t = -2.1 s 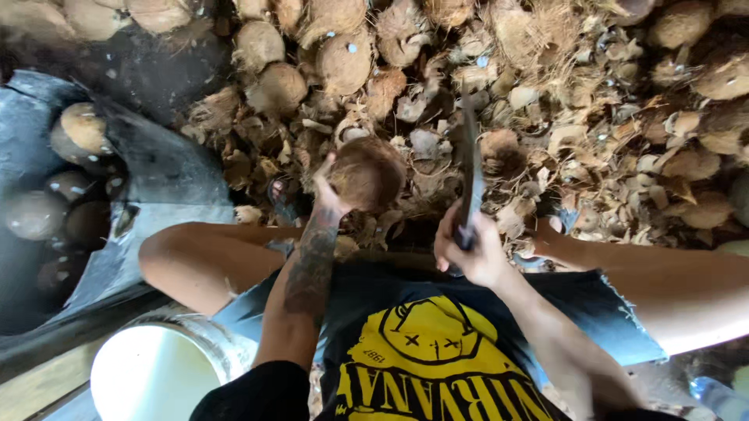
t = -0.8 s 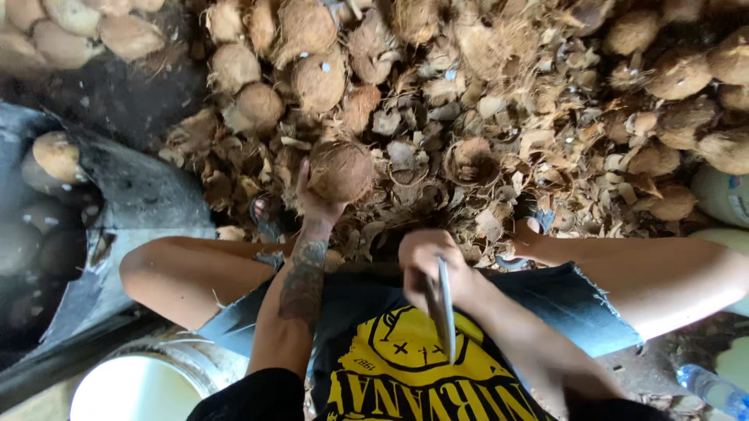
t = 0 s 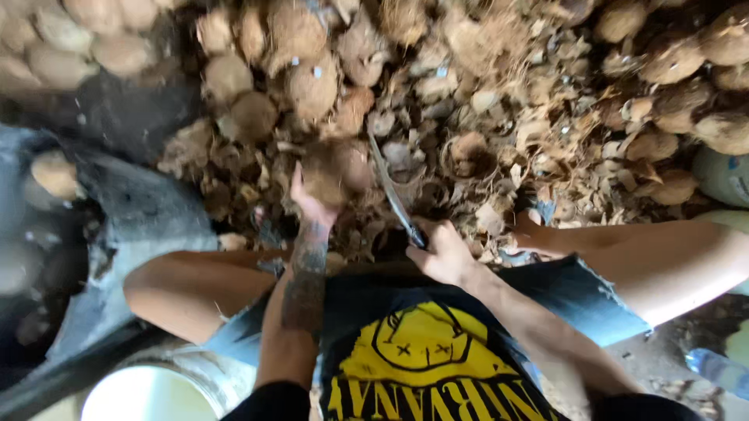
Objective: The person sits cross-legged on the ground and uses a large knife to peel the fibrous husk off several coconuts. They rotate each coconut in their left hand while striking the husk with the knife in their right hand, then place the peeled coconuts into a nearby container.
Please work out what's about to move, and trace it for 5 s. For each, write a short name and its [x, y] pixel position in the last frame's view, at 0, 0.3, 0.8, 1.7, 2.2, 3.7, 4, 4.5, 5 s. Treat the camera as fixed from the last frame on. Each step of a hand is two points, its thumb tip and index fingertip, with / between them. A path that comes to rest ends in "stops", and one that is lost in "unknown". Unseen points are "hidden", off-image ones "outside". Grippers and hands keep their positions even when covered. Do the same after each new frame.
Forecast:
brown coconut: [336, 171] [329, 173] [333, 174] [337, 179] [339, 195] [338, 178] [339, 176] [344, 177] [331, 172]
large curved knife: [392, 193] [377, 202] [380, 201] [401, 187] [412, 200] [381, 202] [441, 201] [408, 198] [388, 193]
right hand: [409, 260]/[424, 278] [405, 251]/[416, 266] [404, 257]/[411, 256] [417, 250]/[429, 252] [420, 239]/[429, 252] [406, 259]/[418, 268] [412, 269]/[421, 280] [416, 259]/[424, 263] [406, 261]/[425, 280]

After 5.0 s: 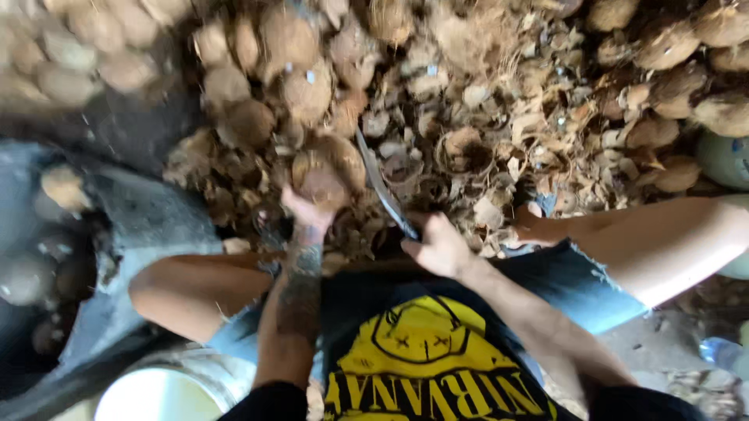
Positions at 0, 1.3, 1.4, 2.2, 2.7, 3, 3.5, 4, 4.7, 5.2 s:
brown coconut: [328, 172] [334, 177] [334, 182] [344, 191] [325, 181] [327, 176] [332, 167] [332, 171] [339, 171] [337, 175]
large curved knife: [383, 189] [460, 218] [401, 222] [403, 196] [376, 205] [385, 227] [375, 199] [372, 207] [495, 300] [557, 323]
left hand: [285, 176]/[313, 164] [298, 167]/[328, 162] [297, 168]/[327, 164] [311, 171]/[337, 175] [276, 181]/[289, 165] [325, 194]/[279, 163] [291, 153]/[318, 143] [305, 159]/[323, 159] [301, 156]/[328, 151] [305, 160]/[320, 162]
right hand: [403, 256]/[422, 274] [413, 253]/[411, 259] [415, 249]/[424, 258] [417, 259]/[426, 261] [405, 272]/[415, 278] [391, 302]/[404, 318] [402, 265]/[413, 270] [414, 258]/[414, 249] [415, 246]/[414, 238] [406, 249]/[405, 255]

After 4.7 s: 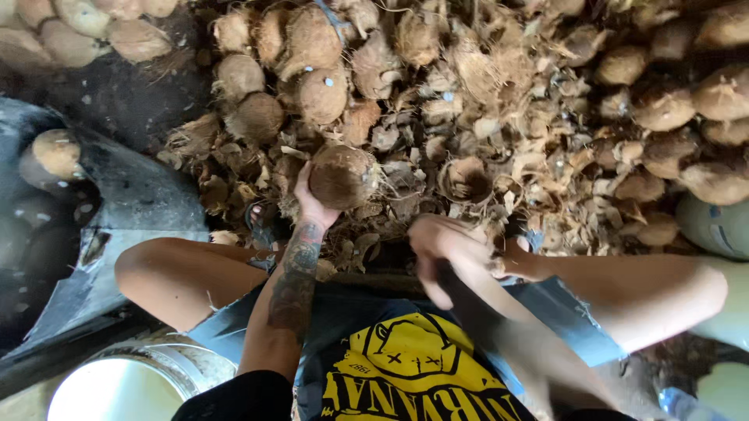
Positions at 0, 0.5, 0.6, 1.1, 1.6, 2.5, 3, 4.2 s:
large curved knife: [486, 327] [548, 362] [404, 223] [474, 303] [496, 301] [385, 205] [384, 205] [411, 217]
left hand: [307, 159]/[334, 156] [312, 164]/[326, 167] [312, 159]/[323, 167] [307, 160]/[325, 158] [306, 170]/[334, 168] [320, 169]/[340, 167] [318, 168]/[339, 167] [311, 167]/[333, 168]
right hand: [413, 265]/[412, 257] [406, 270]/[406, 276] [393, 259]/[391, 267] [400, 260]/[404, 262] [444, 284]/[446, 288] [401, 271]/[408, 276] [405, 259]/[413, 257] [409, 263]/[419, 272]

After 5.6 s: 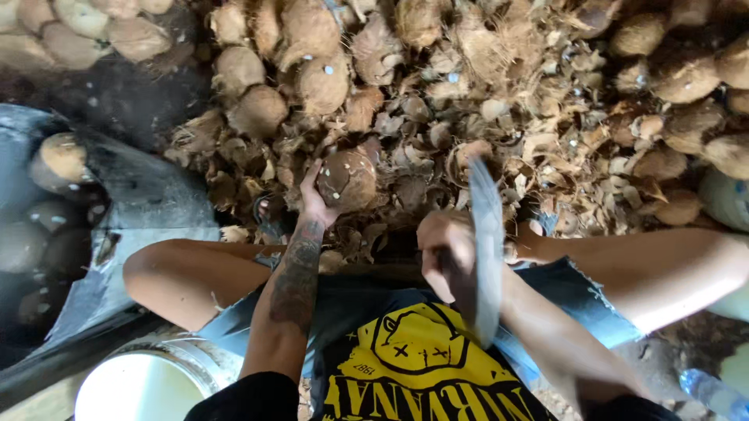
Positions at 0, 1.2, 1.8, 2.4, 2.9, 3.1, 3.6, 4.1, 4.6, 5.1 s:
brown coconut: [346, 180] [345, 170] [348, 179] [344, 168] [347, 168] [349, 171] [354, 181] [357, 173] [360, 179] [361, 177]
large curved knife: [482, 251] [399, 203] [425, 195] [418, 163] [399, 192] [460, 226] [516, 281] [484, 268] [474, 238] [464, 207]
left hand: [322, 163]/[340, 166] [310, 161]/[326, 160] [318, 161]/[337, 157] [307, 153]/[328, 145] [311, 159]/[332, 154] [315, 162]/[330, 162] [323, 164]/[345, 166] [328, 151]/[337, 158] [330, 161]/[346, 158] [328, 163]/[347, 159]
right hand: [428, 254]/[423, 262] [404, 265]/[413, 278] [418, 249]/[423, 257] [409, 248]/[412, 248] [413, 260]/[417, 256] [407, 251]/[410, 248] [429, 254]/[429, 261] [426, 260]/[425, 263] [420, 257]/[418, 257] [426, 266]/[426, 269]

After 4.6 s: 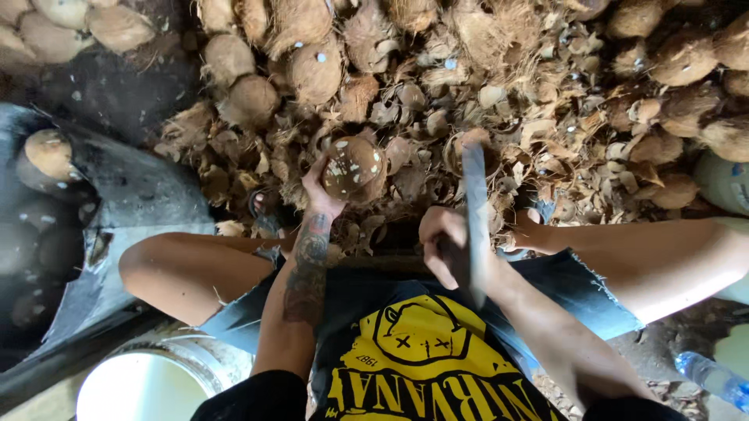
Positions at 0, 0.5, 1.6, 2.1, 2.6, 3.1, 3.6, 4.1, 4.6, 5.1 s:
brown coconut: [355, 170] [356, 168] [359, 175] [345, 176] [351, 167] [344, 163] [343, 176] [346, 170] [347, 164] [333, 175]
large curved knife: [473, 228] [463, 197] [408, 201] [424, 206] [395, 194] [401, 200] [565, 349] [608, 258] [408, 201] [422, 198]
left hand: [324, 153]/[340, 149] [322, 154]/[341, 149] [327, 156]/[342, 152] [310, 136]/[315, 140] [318, 149]/[336, 149] [307, 157]/[319, 150] [310, 167]/[331, 162] [311, 157]/[335, 151] [311, 153]/[328, 144] [273, 154]/[295, 138]
right hand: [419, 248]/[417, 249] [425, 258]/[426, 261] [420, 263]/[426, 272] [420, 249]/[429, 273] [411, 247]/[422, 259] [420, 256]/[426, 272] [414, 270]/[416, 258] [436, 241]/[430, 257] [404, 280]/[403, 286] [420, 247]/[426, 272]

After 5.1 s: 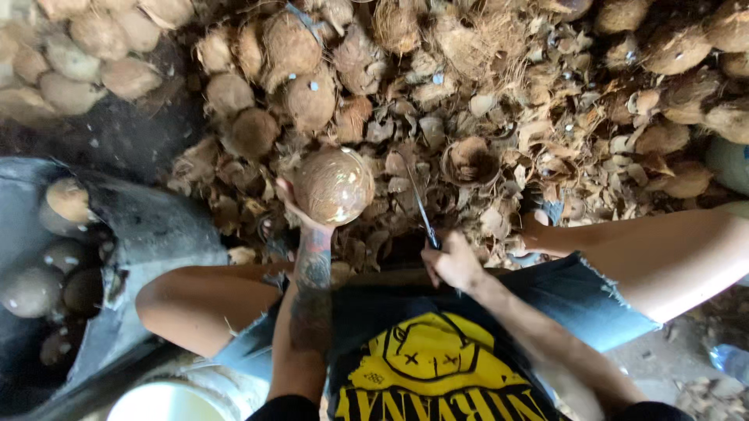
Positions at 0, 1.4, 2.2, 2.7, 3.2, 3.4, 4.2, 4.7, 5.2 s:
brown coconut: [334, 186] [354, 186] [352, 188] [333, 173] [336, 175] [338, 179] [353, 184] [345, 175] [340, 175]
large curved knife: [421, 205] [568, 361] [405, 213] [392, 221] [389, 222] [395, 205] [381, 245] [381, 206] [392, 196]
left hand: [274, 169]/[295, 153] [328, 166]/[340, 173] [322, 175]/[333, 171] [294, 172]/[311, 159] [298, 167]/[317, 161] [303, 177]/[315, 164] [313, 170]/[336, 168] [312, 162]/[325, 160] [302, 162]/[325, 159]
right hand: [422, 254]/[429, 278] [425, 279]/[423, 282] [426, 275]/[430, 279] [403, 266]/[406, 274] [410, 265]/[418, 265] [409, 267]/[417, 271] [420, 267]/[424, 264] [412, 259]/[419, 254] [412, 247]/[421, 245]

